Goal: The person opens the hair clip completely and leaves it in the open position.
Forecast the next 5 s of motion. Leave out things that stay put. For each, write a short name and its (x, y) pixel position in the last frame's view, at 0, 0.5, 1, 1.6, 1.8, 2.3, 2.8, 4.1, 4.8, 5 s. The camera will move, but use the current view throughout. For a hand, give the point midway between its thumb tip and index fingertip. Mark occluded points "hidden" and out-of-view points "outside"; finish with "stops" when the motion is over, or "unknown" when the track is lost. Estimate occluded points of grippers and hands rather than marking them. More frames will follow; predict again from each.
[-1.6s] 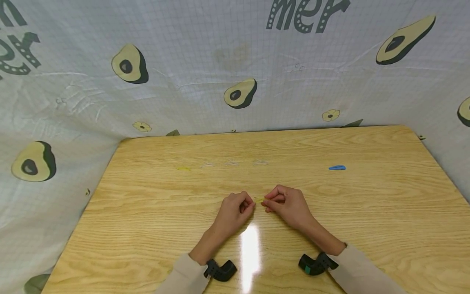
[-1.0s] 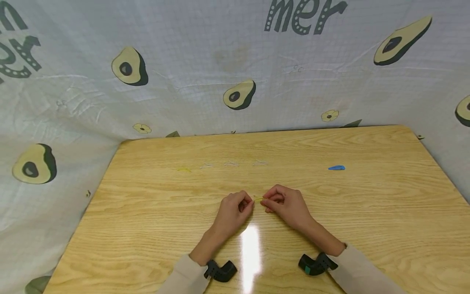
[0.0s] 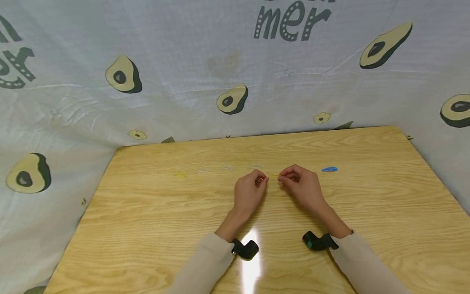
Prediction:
yellow hair clip: (274, 176) (286, 168) (287, 165) (285, 166) stops
left hand: (264, 179) (275, 171) (276, 168) (274, 168) (274, 168) (273, 168) (271, 168) (317, 170) stops
right hand: (277, 177) (289, 168) (290, 166) (289, 165) (289, 166) (288, 166) (287, 166) (331, 165) (329, 170) (329, 172)

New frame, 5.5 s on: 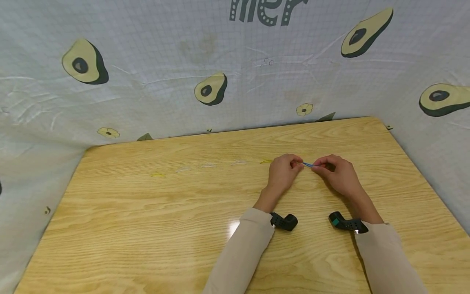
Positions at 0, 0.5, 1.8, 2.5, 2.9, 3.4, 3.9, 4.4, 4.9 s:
blue hair clip: (309, 165) (310, 167) (251, 184) (233, 201) stops
left hand: (300, 163) (299, 166) (240, 185) (221, 204) stops
right hand: (311, 167) (309, 168) (251, 183) (233, 201) stops

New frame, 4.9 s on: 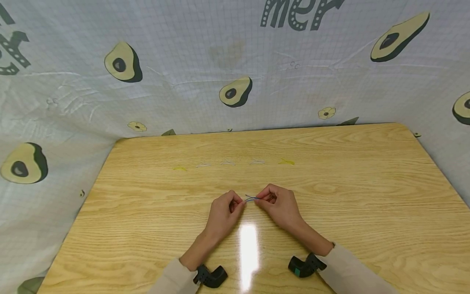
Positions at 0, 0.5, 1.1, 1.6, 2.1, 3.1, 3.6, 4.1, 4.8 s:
blue hair clip: (252, 198) (253, 198) (266, 186) (286, 172) (304, 167) (315, 164) stops
left hand: (241, 204) (242, 203) (254, 191) (275, 178) (291, 170) (303, 165) stops
right hand: (252, 200) (253, 199) (267, 187) (289, 174) (306, 167) (317, 166) stops

